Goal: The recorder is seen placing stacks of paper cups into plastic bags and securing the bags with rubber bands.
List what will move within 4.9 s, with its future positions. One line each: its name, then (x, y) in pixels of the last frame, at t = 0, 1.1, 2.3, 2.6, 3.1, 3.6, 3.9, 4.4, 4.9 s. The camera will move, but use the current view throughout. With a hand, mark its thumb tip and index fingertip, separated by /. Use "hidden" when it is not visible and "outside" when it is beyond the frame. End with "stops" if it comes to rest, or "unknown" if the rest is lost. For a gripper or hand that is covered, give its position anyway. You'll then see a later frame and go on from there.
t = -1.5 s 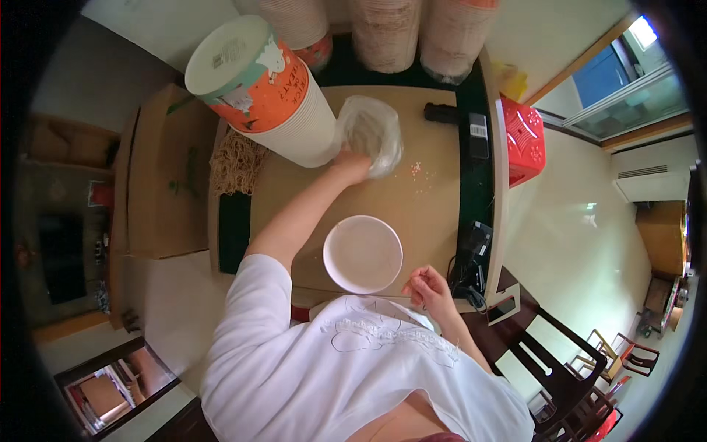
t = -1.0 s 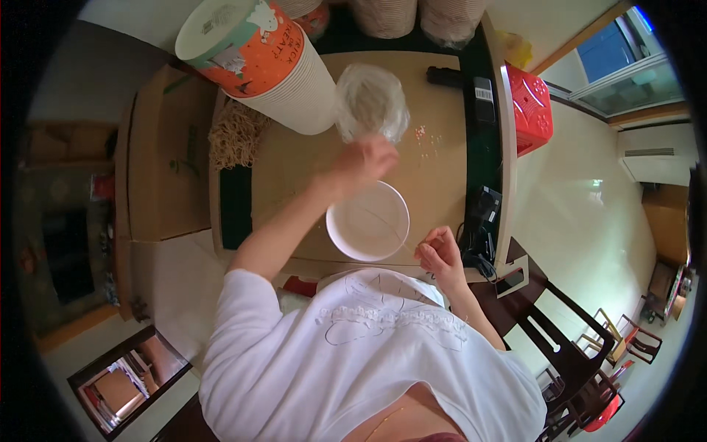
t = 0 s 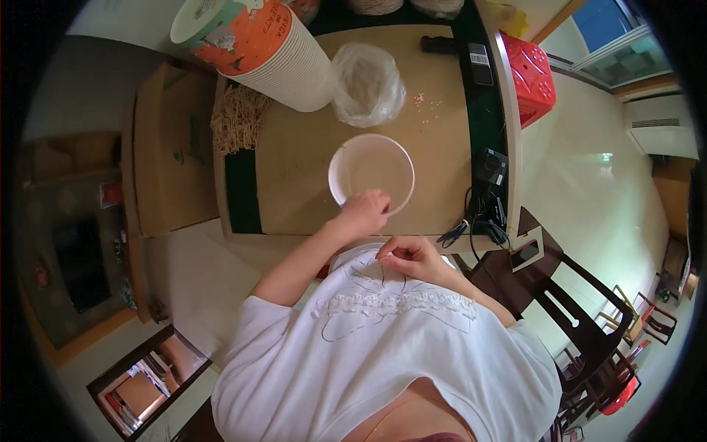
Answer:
orange Halloween paper cup: (371, 175) (349, 144) (352, 144) (350, 149) (350, 151) (350, 150) (352, 151) stops
piece of tan twine: (382, 233) (377, 154) (390, 151) (387, 154) (387, 158) (389, 156) (387, 153) (378, 146) (378, 149)
left hand: (389, 215)/(383, 205) (377, 160)/(376, 150) (381, 162)/(381, 148) (379, 159)/(383, 154) (379, 154)/(381, 153) (383, 154)/(383, 149) (373, 145)/(373, 145) (375, 144)/(373, 145) (389, 162)/(385, 158)
right hand: (386, 258)/(382, 259) (389, 146)/(387, 147) (392, 153)/(393, 151) (393, 155)/(394, 152) (393, 161)/(393, 155) (394, 161)/(394, 156) (397, 162)/(397, 148) (383, 145)/(386, 145) (384, 141)/(388, 143)

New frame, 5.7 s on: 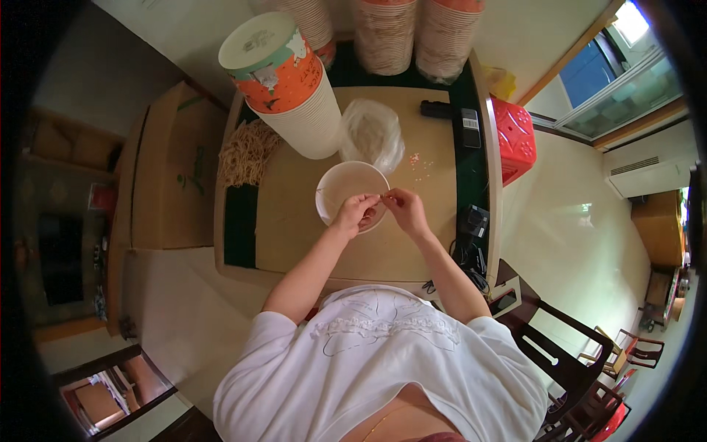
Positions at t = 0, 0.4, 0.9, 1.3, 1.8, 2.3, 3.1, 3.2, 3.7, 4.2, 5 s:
orange Halloween paper cup: (351, 194) (352, 195) (351, 196) (351, 195) (351, 196) (350, 195) (349, 197) (349, 197) (348, 198) (344, 201) (365, 259)
piece of tan twine: (380, 198) (378, 197) (377, 198) (376, 198) (376, 201) (373, 199) (373, 201) (373, 201) (375, 197) (379, 192) (372, 218)
left hand: (375, 196)/(377, 201) (375, 193)/(375, 199) (374, 195)/(373, 199) (372, 199)/(372, 199) (371, 198)/(375, 202) (370, 198)/(373, 200) (368, 201)/(369, 199) (367, 201)/(368, 199) (370, 200)/(371, 183) (371, 177)/(380, 165) (365, 219)/(361, 212)
right hand: (384, 200)/(385, 198) (384, 201)/(382, 195) (384, 202)/(383, 198) (381, 202)/(382, 198) (381, 201)/(382, 200) (381, 205)/(381, 200) (381, 206)/(384, 203) (381, 206)/(384, 203) (378, 205)/(380, 198) (379, 207)/(382, 204) (379, 222)/(382, 215)

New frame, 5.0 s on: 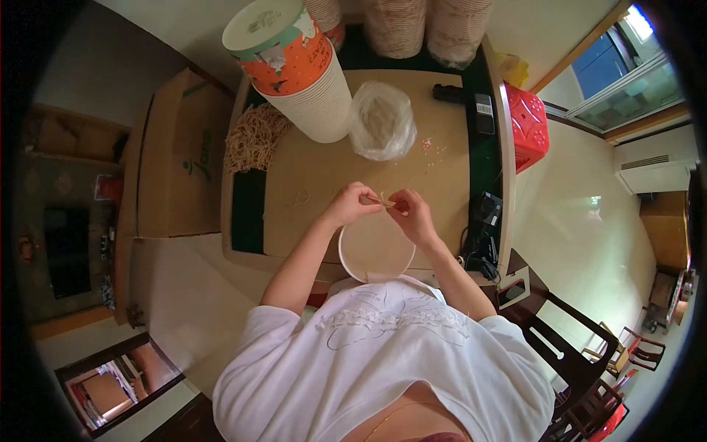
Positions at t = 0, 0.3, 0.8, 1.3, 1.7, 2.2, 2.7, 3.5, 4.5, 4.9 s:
orange Halloween paper cup: (377, 245) (375, 250) (373, 251) (379, 250) (381, 246) (385, 244) (386, 244) (385, 245) (383, 232) (383, 229)
piece of tan twine: (384, 203) (377, 210) (368, 208) (373, 206) (376, 203) (378, 203) (378, 222) (383, 216) (369, 189) (395, 188)
left hand: (377, 204)/(373, 197) (372, 202)/(374, 204) (367, 190)/(367, 195) (367, 190)/(366, 196) (370, 187)/(371, 191) (372, 185)/(377, 190) (385, 205)/(387, 196) (380, 200)/(381, 204) (362, 172)/(368, 180) (381, 181)/(390, 169)
right hand: (391, 208)/(394, 201) (388, 217)/(391, 213) (374, 216)/(382, 210) (384, 201)/(384, 202) (388, 213)/(390, 209) (390, 209)/(391, 207) (391, 205)/(393, 203) (390, 212)/(394, 206) (374, 274)/(375, 259) (390, 274)/(387, 268)

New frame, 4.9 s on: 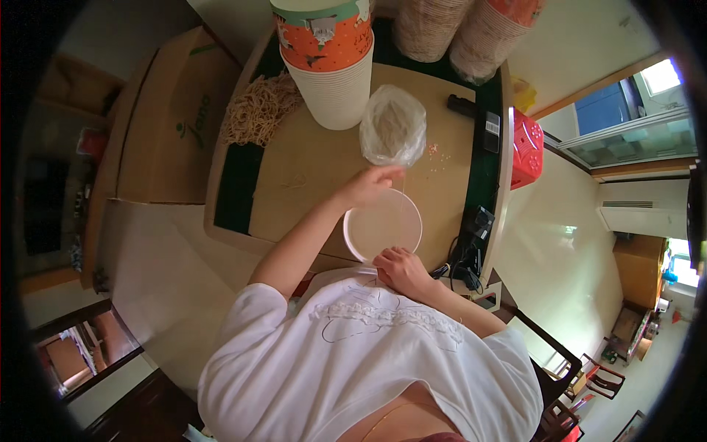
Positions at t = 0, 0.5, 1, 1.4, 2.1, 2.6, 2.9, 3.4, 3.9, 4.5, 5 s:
orange Halloween paper cup: (382, 227) (390, 238) (442, 129) (412, 140) (419, 171) (401, 176) (390, 209) (384, 215) (389, 229) (387, 220) (374, 183)
clear plastic bag: (392, 126) (392, 126) (386, 130) (384, 142) (379, 169) (366, 167) (382, 165) (385, 158) (392, 163) (394, 160) (370, 152)
piece of tan twine: (401, 188) (385, 189) hidden hidden hidden hidden hidden hidden hidden hidden hidden
left hand: (390, 178)/(399, 169) (390, 182)/(394, 185) (359, 136)/(344, 131) (376, 144)/(375, 141) (372, 168)/(373, 170) (360, 170)/(359, 171) (357, 205)/(355, 206) (369, 176)/(372, 172) (366, 188)/(374, 183) (367, 185)/(374, 175) (340, 180)/(334, 176)
right hand: (382, 272)/(381, 266) (416, 251)/(416, 245) (437, 133)/(420, 125) (431, 137)/(413, 131) (451, 168)/(439, 157) (429, 166)/(423, 161) (418, 186)/(415, 182) (409, 189)/(407, 186) (412, 202)/(411, 201) (397, 260)/(388, 212) (394, 213)/(380, 173)

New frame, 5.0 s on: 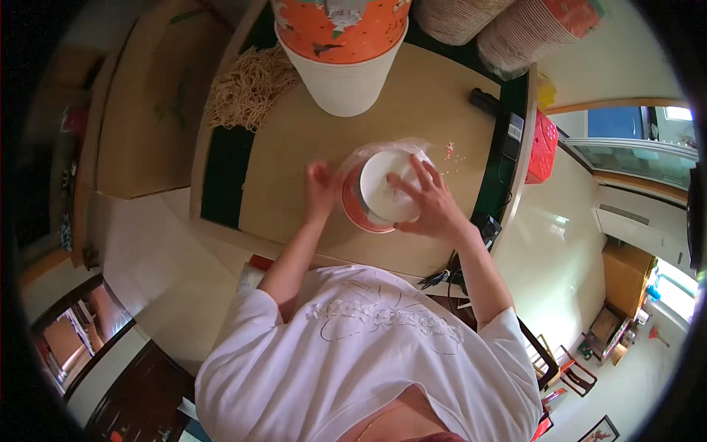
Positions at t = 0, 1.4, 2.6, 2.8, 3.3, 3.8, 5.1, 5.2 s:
orange Halloween paper cup: (382, 190) (388, 180) (383, 184) (391, 205) (385, 241) stops
clear plastic bag: (381, 155) (365, 199) (373, 215) (389, 167) (391, 196) (395, 194) (390, 193) (395, 191)
left hand: (341, 173)/(334, 167) (370, 220)/(369, 221) (374, 228)/(382, 222) (349, 212)/(355, 206) (370, 210)/(370, 204) (367, 192)/(370, 192) (372, 202)/(379, 199) (373, 204)/(379, 199)
right hand: (401, 226)/(391, 180) (392, 198)/(405, 149) (386, 206)/(393, 163) (397, 242)/(391, 206) (400, 280)/(380, 248) (404, 223)/(402, 210) (398, 211)/(397, 208) (397, 211)/(398, 209)

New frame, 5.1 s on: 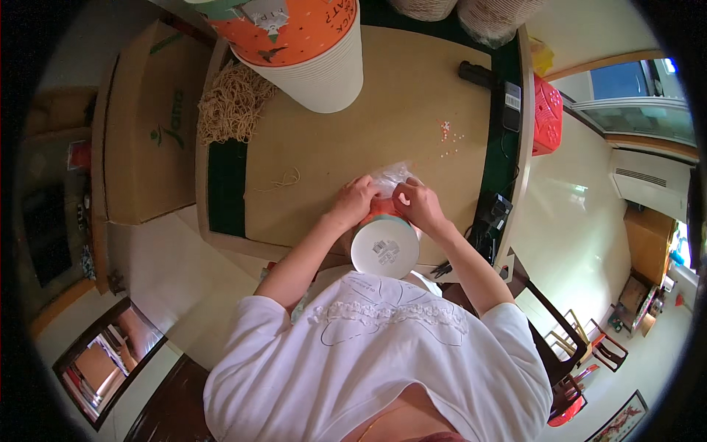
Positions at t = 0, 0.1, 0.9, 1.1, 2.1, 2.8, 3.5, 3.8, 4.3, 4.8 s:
orange Halloween paper cup: (384, 238) (389, 238) (396, 225) (429, 141) (434, 52) (428, 52) (411, 51) (439, 75) (462, 67) (464, 62)
clear plastic bag: (389, 183) (394, 180) (398, 170) (419, 86) (412, 80) (416, 77) (415, 81) (426, 103) (448, 93) (458, 90)
left hand: (372, 195)/(379, 190) (373, 196)/(379, 190) (361, 202)/(360, 199) (378, 124)/(379, 121) (398, 80)/(399, 77) (385, 63)/(377, 59) (394, 75)/(394, 68) (404, 80)/(391, 77) (429, 54)/(421, 47) (440, 16)/(444, 18)
right hand: (400, 201)/(398, 198) (398, 201)/(399, 199) (416, 227)/(422, 196) (451, 136)/(454, 113) (430, 70)/(429, 31) (453, 61)/(462, 32) (458, 54)/(459, 49) (433, 80)/(425, 33) (446, 71)/(453, 35) (504, 70)/(488, 62)

